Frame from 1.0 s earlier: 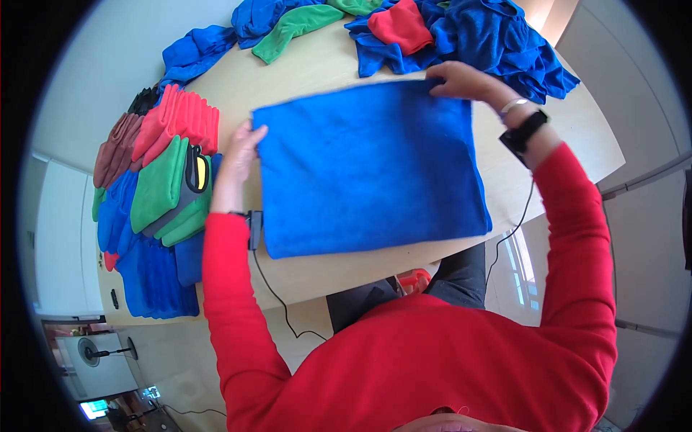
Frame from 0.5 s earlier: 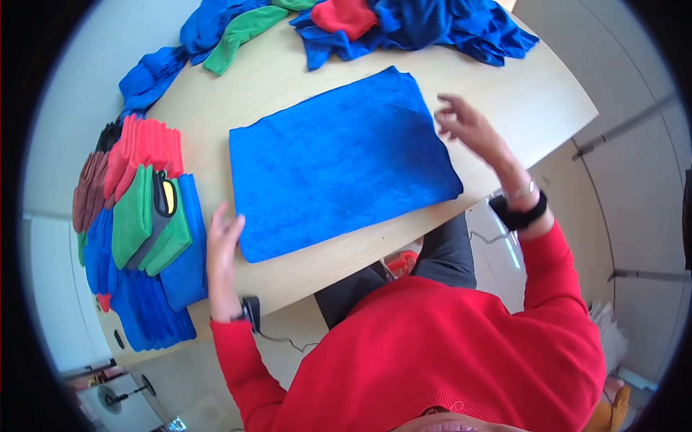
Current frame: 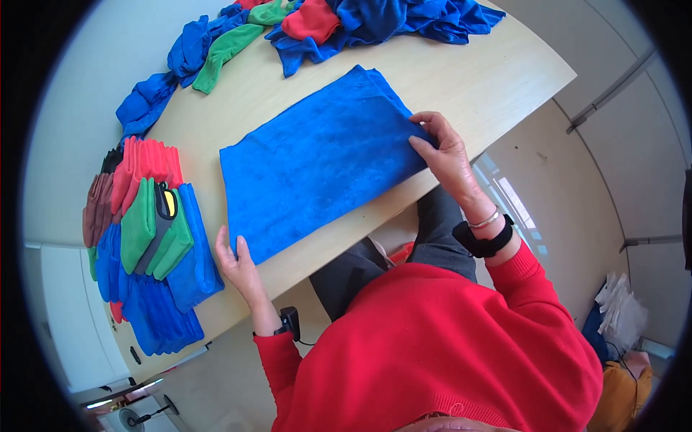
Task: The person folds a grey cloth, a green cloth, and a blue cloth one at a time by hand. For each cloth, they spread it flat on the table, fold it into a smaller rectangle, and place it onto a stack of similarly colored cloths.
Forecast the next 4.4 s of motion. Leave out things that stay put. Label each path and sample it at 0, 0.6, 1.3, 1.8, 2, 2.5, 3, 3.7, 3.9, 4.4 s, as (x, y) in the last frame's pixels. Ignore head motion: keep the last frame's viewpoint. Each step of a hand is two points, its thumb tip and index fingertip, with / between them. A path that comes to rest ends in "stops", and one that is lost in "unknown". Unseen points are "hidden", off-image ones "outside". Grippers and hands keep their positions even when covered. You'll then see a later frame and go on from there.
left hand: (241, 238)/(224, 228) (291, 247)/(285, 236) (289, 252)/(285, 242) (289, 250)/(285, 240) (289, 250)/(285, 239) (289, 249)/(285, 239) (290, 250)/(285, 239) (290, 248)/(285, 237) (288, 250)/(284, 240) (283, 248)/(280, 239)
right hand: (411, 144)/(410, 124) (375, 109)/(373, 108) (399, 90)/(401, 92) (536, 224)/(538, 228) (546, 173)/(544, 166) (360, 114)/(362, 114) (358, 109)/(360, 110) (359, 105)/(360, 104) (428, 82)/(426, 88) (527, 220)/(530, 230)

